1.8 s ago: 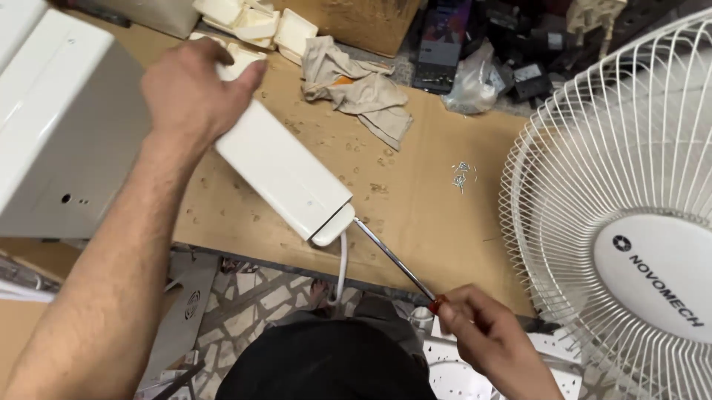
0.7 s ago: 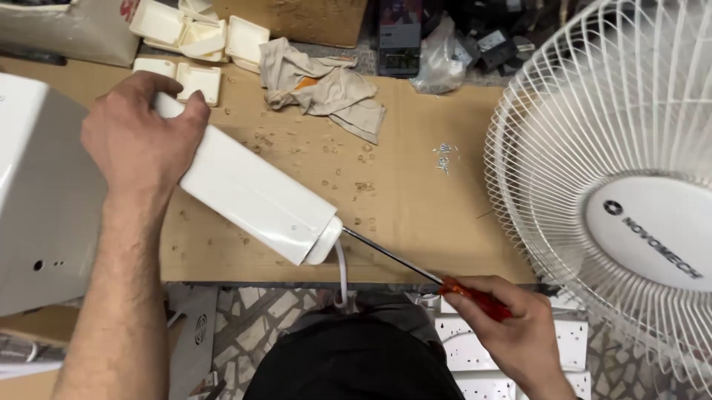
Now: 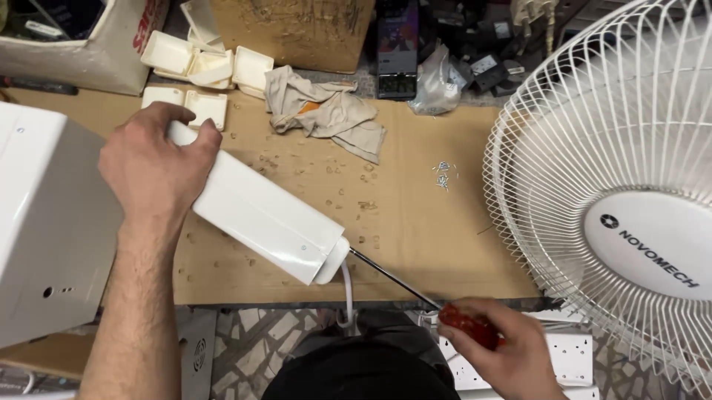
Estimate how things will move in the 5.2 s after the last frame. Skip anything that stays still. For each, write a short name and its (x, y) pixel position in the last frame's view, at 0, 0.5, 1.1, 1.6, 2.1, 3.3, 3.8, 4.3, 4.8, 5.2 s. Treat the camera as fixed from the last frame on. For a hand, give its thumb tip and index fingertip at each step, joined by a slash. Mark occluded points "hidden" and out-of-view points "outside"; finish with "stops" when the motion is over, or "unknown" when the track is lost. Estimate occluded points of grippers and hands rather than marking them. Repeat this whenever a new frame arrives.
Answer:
red-handled screwdriver: (425, 299) (426, 295) (419, 289) (419, 289) (425, 291) (472, 332) (477, 323) (472, 330) (481, 338) (462, 337)
white metal casing with cord: (256, 206) (250, 209) (251, 199) (244, 208) (220, 185) stops
small silver screw: hidden hidden hidden hidden hidden hidden hidden (408, 269) (413, 276) (393, 279)
left hand: (207, 129)/(181, 115) (204, 128)/(180, 114) (195, 135)/(183, 117) (196, 135)/(183, 122) (341, 168)/(330, 147) (442, 169)/(440, 164) (410, 245)/(412, 236) (392, 266)/(401, 266) (404, 271)/(412, 272) (385, 276)/(394, 277)
right hand: (447, 326)/(452, 311) (447, 308)/(455, 304) (448, 316)/(449, 309) (441, 318)/(450, 305) (449, 326)/(459, 326) (495, 365)/(495, 347) (511, 360)/(511, 340) (506, 364)/(506, 342) (513, 372)/(516, 347) (487, 368)/(484, 346)

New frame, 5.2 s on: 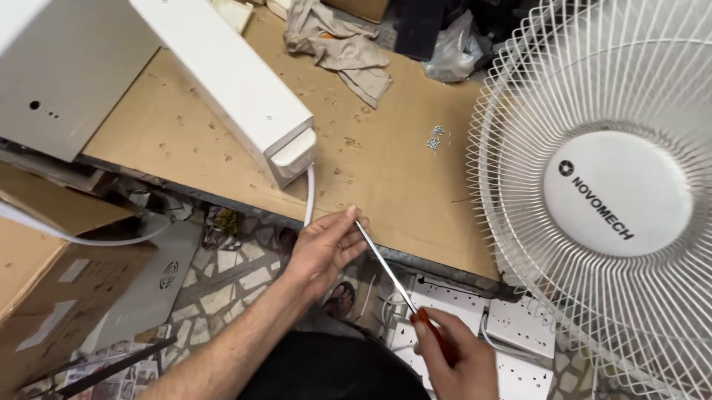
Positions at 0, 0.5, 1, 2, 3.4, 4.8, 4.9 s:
red-handled screwdriver: (405, 296) (341, 256) (341, 246) (344, 248) (346, 241) (331, 255) (332, 253)
white metal casing with cord: (222, 67) (222, 67) (222, 67) (222, 67) (222, 67) (244, 92) (246, 93)
small silver screw: (355, 219) (286, 186) hidden hidden hidden hidden hidden
left hand: (348, 212)/(357, 217) (289, 195)/(304, 192) (281, 185)/(296, 182) (273, 162)/(286, 174) (250, 186)/(252, 188) outside outside
right hand: (419, 329)/(423, 310) (360, 289)/(358, 275) (357, 279)/(357, 266) (351, 273)/(353, 259) (358, 273)/(369, 249) (342, 281)/(354, 272) (341, 280)/(356, 266)

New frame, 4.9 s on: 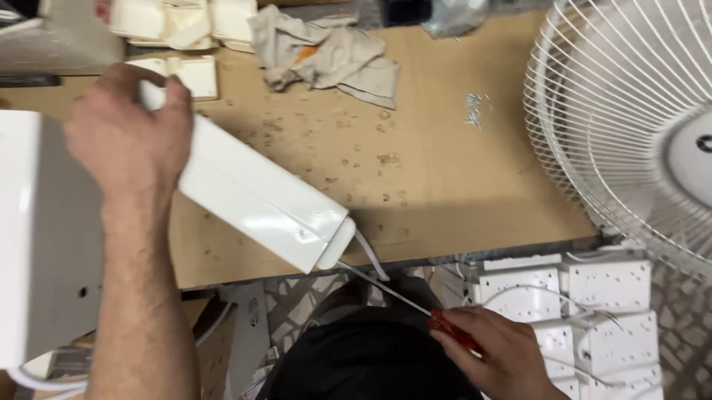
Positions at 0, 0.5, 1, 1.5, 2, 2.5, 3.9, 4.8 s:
red-handled screwdriver: (414, 306) (409, 307) (400, 318) (405, 314) (416, 304) (406, 303) (408, 312) (406, 295)
left hand: (162, 87)/(139, 84) (171, 87)/(147, 84) (167, 87)/(146, 77) (142, 104)/(109, 106) (145, 100)/(114, 98) (143, 105)/(114, 100) (151, 102)/(121, 99) (134, 106)/(104, 98)
right hand: (437, 333)/(446, 312) (429, 324)/(435, 319) (425, 332)/(429, 332) (434, 330)/(434, 326) (442, 314)/(443, 321) (435, 318)/(435, 329) (437, 328)/(427, 335) (432, 320)/(426, 306)

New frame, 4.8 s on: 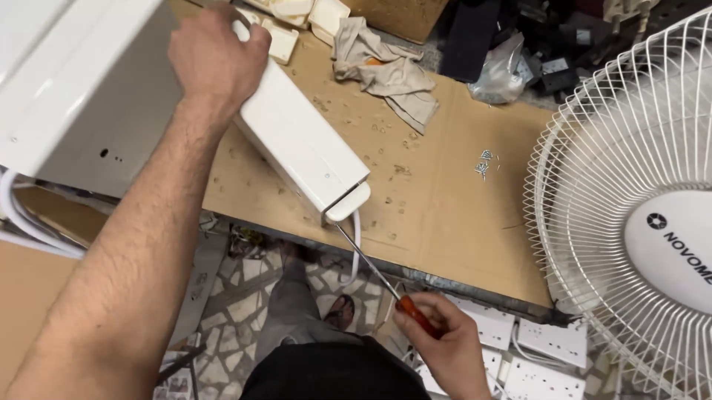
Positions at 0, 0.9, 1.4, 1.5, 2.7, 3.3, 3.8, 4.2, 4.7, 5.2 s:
red-handled screwdriver: (386, 284) (379, 283) (412, 283) (423, 284) (419, 258) (419, 260) (417, 264) (411, 280) (409, 270) (417, 270)
right hand: (402, 312)/(399, 302) (395, 309)/(393, 303) (429, 327)/(424, 318) (435, 322)/(432, 311) (442, 289)/(440, 282) (435, 292)/(435, 281) (432, 295)/(429, 289) (429, 301)/(416, 305) (426, 300)/(420, 297) (429, 294)/(434, 279)

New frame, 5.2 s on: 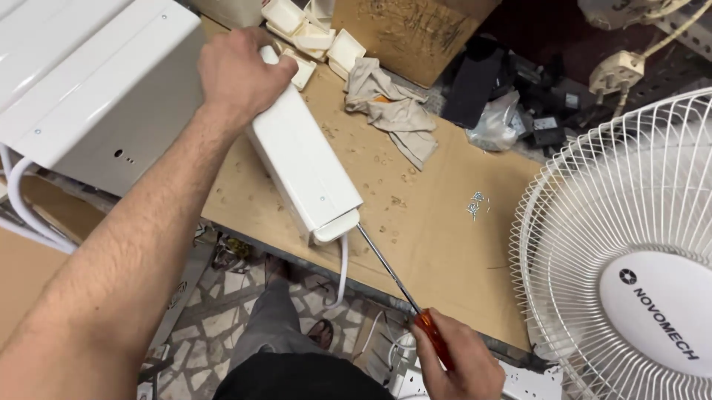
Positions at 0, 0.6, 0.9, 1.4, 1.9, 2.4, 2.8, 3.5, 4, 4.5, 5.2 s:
red-handled screwdriver: (408, 297) (396, 300) (397, 294) (398, 292) (396, 298) (395, 299) (409, 292) (398, 307) (398, 297) (392, 295) (391, 293)
right hand: (418, 321)/(423, 307) (422, 321)/(419, 318) (405, 324)/(420, 306) (409, 324)/(419, 310) (418, 320)/(423, 312) (415, 324)/(417, 311) (416, 322)/(420, 314) (416, 328)/(406, 334) (414, 329)/(405, 327) (410, 321)/(399, 330) (404, 319)/(413, 309)

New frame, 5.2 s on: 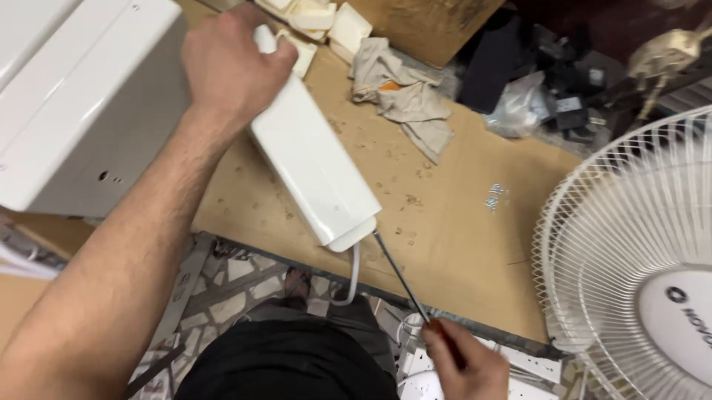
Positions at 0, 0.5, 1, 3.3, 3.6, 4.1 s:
red-handled screwdriver: (417, 306) (416, 307) (420, 324) (380, 321) stops
right hand: (433, 335)/(441, 323) (433, 335)/(441, 321) (431, 365)/(436, 338) (407, 341)/(388, 353) (387, 351)/(388, 342) (402, 347)/(391, 344)

